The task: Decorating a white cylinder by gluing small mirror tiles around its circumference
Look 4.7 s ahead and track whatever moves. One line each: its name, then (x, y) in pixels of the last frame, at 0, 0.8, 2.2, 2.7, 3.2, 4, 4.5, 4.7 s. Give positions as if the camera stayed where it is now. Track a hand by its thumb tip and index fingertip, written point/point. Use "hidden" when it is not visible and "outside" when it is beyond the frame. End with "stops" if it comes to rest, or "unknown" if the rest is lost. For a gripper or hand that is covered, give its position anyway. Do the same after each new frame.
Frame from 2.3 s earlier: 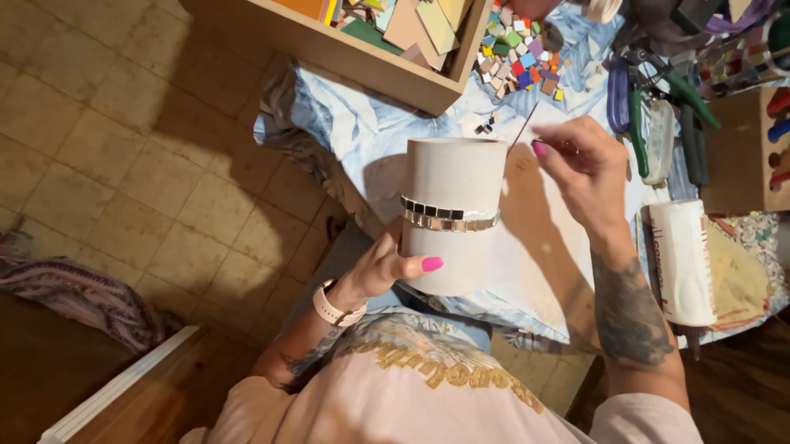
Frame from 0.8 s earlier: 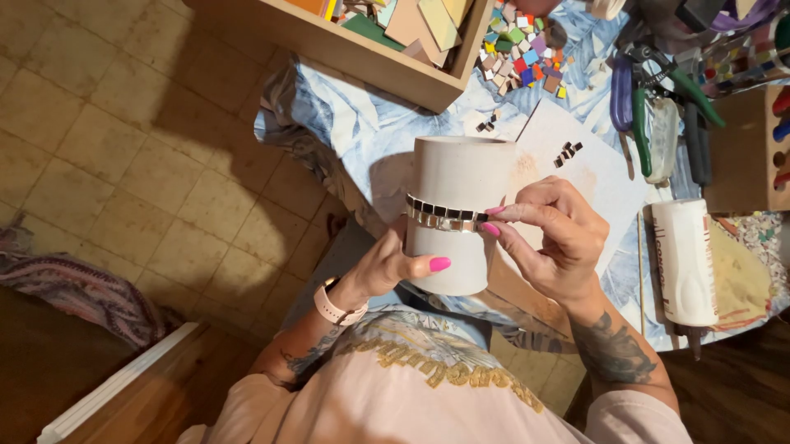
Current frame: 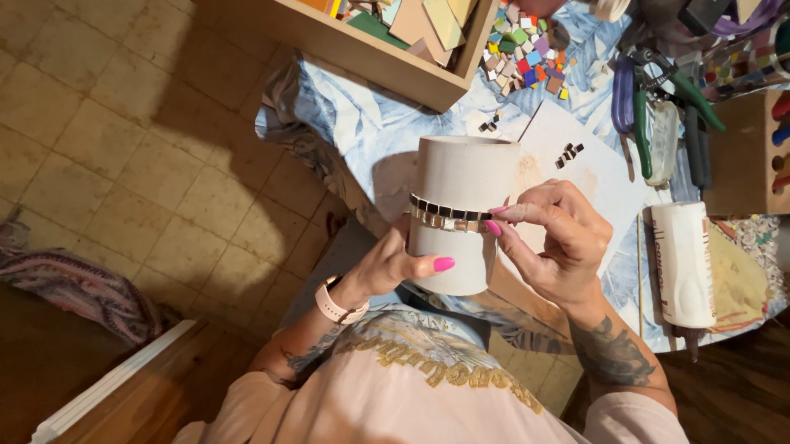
small square mirror tile: (485, 216) (487, 217) (491, 221) (489, 221) (472, 217) (449, 218) (453, 212) (454, 213)
small square mirror tile: (483, 127) (483, 127) (483, 127) (483, 127) (483, 127) (482, 119) (527, 122) (533, 155)
left hand: (449, 265)/(459, 233) (451, 267)/(464, 232) (453, 268)/(466, 232) (455, 270)/(460, 228) (461, 275)/(468, 226) (449, 278)/(449, 226) (453, 267)/(458, 228) (454, 269)/(460, 230)
right hand: (494, 219)/(503, 214) (503, 228)/(506, 226) (501, 228)/(506, 216) (545, 233)/(539, 128) (493, 152)/(499, 169) (481, 121)/(486, 109) (527, 123)/(544, 119) (532, 156)/(544, 146)

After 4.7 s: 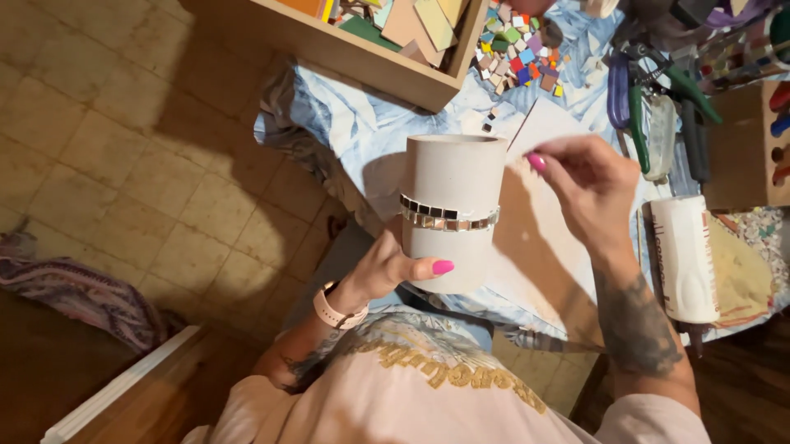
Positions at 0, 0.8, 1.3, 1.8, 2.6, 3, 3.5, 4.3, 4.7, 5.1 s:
small square mirror tile: (451, 215) (458, 217) (462, 219) (464, 220) stops
small square mirror tile: (528, 155) (477, 217) stops
right hand: (527, 156)/(539, 146) (478, 223)/(487, 209) (480, 227)/(492, 218) (481, 225)/(493, 218) (482, 225)/(493, 218) (483, 227)/(498, 215) (486, 226)/(484, 229) (486, 221)/(493, 219) stops

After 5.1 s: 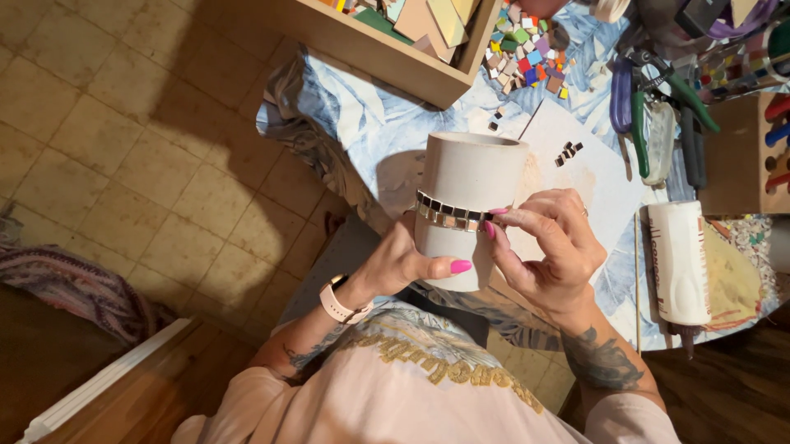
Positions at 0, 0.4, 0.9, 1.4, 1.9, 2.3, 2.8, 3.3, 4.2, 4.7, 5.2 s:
white Congo glue bottle: (679, 266) (679, 266) (679, 266) (679, 266) (679, 266) (679, 266) (679, 266) (679, 266) (679, 266) (679, 266) (681, 237)
small square mirror tile: (488, 216) (487, 216) (488, 216) (487, 215) (489, 216) (489, 213) (489, 211) (490, 211) (491, 209) (494, 208) (483, 200)
left hand: (461, 271)/(467, 229) (463, 270)/(469, 228) (462, 272)/(468, 229) (462, 271)/(468, 228) (461, 270)/(466, 229) (463, 270)/(465, 227) (463, 269)/(463, 228) (464, 268)/(466, 228) (465, 267)/(464, 224) (466, 266)/(467, 222) (449, 260)/(469, 215)
right hand: (491, 218)/(498, 216) (490, 216)/(498, 214) (495, 219)/(503, 215) (494, 224)/(492, 223) (494, 223)/(491, 222) (495, 218)/(489, 221) (495, 220)/(492, 217) (494, 224)/(492, 218) (494, 221)/(494, 218) (538, 245)/(538, 247) (656, 264)/(695, 281)

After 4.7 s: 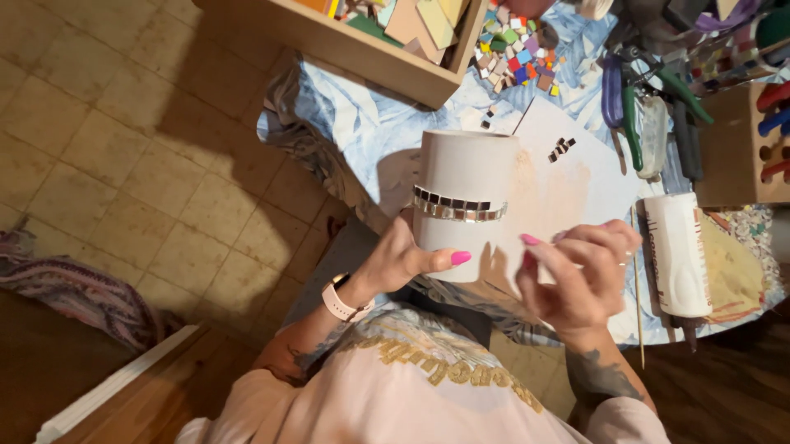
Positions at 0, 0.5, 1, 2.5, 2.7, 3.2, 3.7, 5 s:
white cylinder with mirror tile band: (463, 206) (455, 202) (478, 207) (490, 201) stops
white Congo glue bottle: (679, 258) (683, 228) (747, 221) (779, 254) (773, 251) (772, 245) (755, 245) (710, 259)
small square mirror tile: (472, 205) (462, 198) (476, 199) (487, 190) (487, 190) (488, 197) stops
small square mirror tile: (485, 206) (473, 199) (491, 202) (500, 193) (500, 193) stops
left hand: (459, 263)/(461, 221) (442, 258)/(462, 214) (456, 262)/(472, 217) (469, 251)/(485, 220) (467, 252)/(486, 217) (468, 257)/(485, 213) (466, 255)/(482, 228) (466, 255)/(480, 227)
right hand: (529, 239)/(529, 241) (660, 257)/(702, 272) (708, 244)/(752, 223) (728, 276)/outside (717, 276)/outside (710, 266)/outside (672, 266)/(767, 200) (622, 268)/(755, 224)

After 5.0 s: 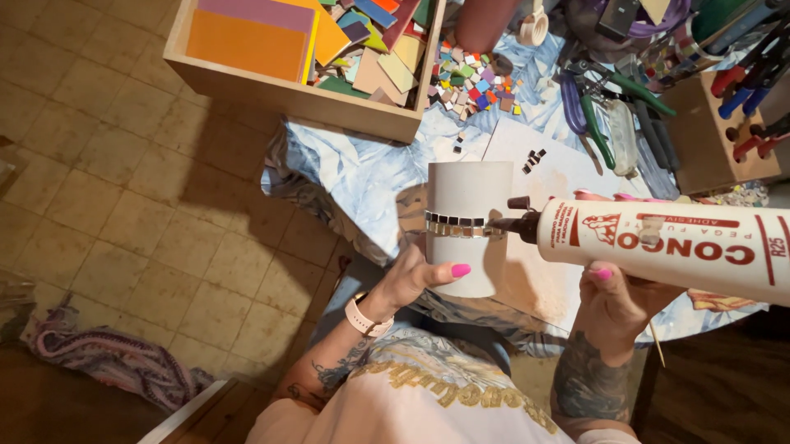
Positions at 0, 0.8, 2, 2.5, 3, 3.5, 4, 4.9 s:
white cylinder with mirror tile band: (468, 228) (466, 227) (465, 228) (462, 224) (460, 229) (411, 230) (447, 223) (460, 237)
white Congo glue bottle: (660, 244) (663, 242) (670, 237) (735, 188) (662, 236) (655, 250) stops
small square mirror tile: (467, 222) (460, 221) (457, 221) (454, 220) (447, 229) (391, 233) (434, 219) (469, 235)
small square mirror tile: (479, 222) (474, 221) (469, 222) (466, 220) (460, 229) (404, 233) (447, 219) hidden
small square mirror tile: (457, 149) (457, 149) (457, 149) (457, 149) (457, 149) (457, 149) (474, 147) (469, 220)
left hand: (455, 275)/(469, 249) (454, 273)/(469, 253) (450, 272)/(466, 237) (450, 267)/(466, 236) (453, 278)/(463, 227) (417, 277)/(423, 246) (447, 260)/(452, 225) (449, 281)/(459, 256)
right hand: (596, 267)/(702, 210) (605, 264)/(701, 215) (617, 257)/(696, 217) (711, 219)/(708, 199) (644, 249)/(692, 240) (486, 162)/(487, 146) (477, 145)/(482, 141) (473, 225)/(483, 219)

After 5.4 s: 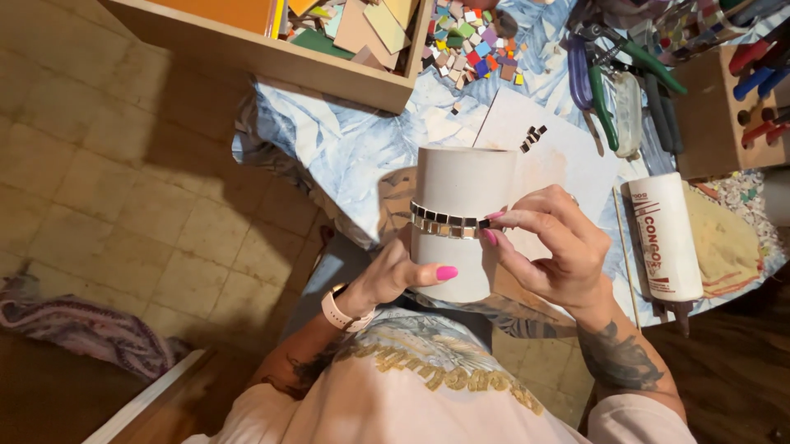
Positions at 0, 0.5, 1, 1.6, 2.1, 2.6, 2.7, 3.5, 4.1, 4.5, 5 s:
right hand: (492, 225)/(498, 218) (492, 223)/(496, 218) (489, 224)/(497, 219) (492, 226)/(498, 220) (492, 225)/(500, 220) (501, 234)/(507, 230) (503, 237)/(500, 238) (498, 234)/(491, 233) stops

